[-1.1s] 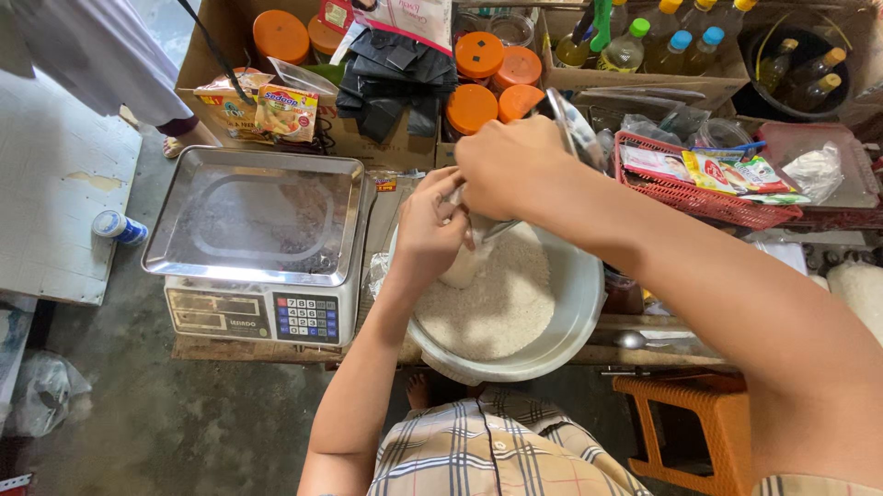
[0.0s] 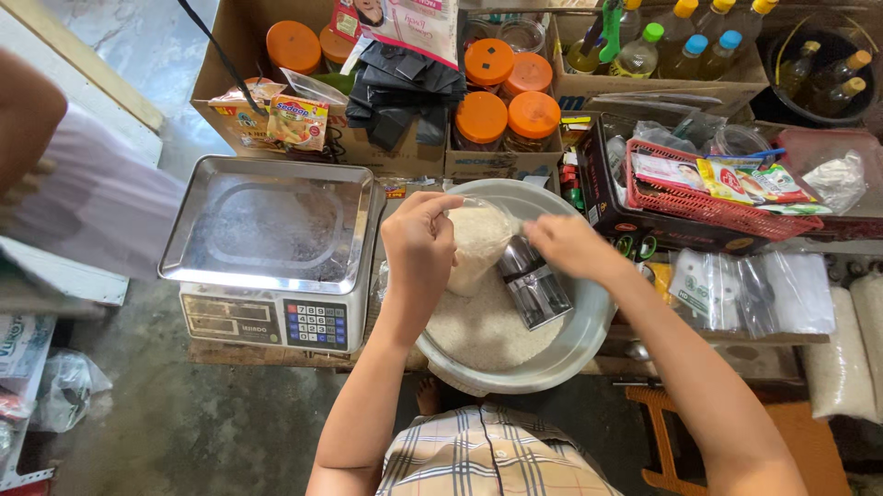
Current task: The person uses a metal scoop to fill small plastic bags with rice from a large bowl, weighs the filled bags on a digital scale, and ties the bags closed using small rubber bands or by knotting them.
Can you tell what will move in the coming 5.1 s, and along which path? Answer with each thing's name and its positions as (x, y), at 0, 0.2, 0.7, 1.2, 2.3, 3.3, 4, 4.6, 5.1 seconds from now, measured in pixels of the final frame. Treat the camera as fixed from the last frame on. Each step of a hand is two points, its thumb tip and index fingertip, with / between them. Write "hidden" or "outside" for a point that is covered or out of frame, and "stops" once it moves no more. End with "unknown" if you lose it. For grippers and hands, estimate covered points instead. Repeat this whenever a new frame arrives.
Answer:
metal scoop: (533, 282) (533, 282) (533, 282) (533, 282) (543, 264) (561, 191) (549, 185) (585, 221) (529, 284)
left hand: (445, 214)/(464, 201) (446, 216)/(463, 202) (440, 213)/(439, 207) (445, 211)/(441, 215) (442, 219)/(439, 213) (446, 223)/(464, 207) (446, 225)/(460, 206) (446, 223)/(459, 216) (455, 220)/(470, 210)
right hand: (525, 234)/(538, 249) (514, 218)/(531, 237) (522, 194)/(540, 190) (500, 238)/(507, 225) (505, 264)/(514, 259) (585, 216)/(587, 193) (555, 214)/(558, 196) (597, 218)/(596, 215) (525, 267)/(527, 243)

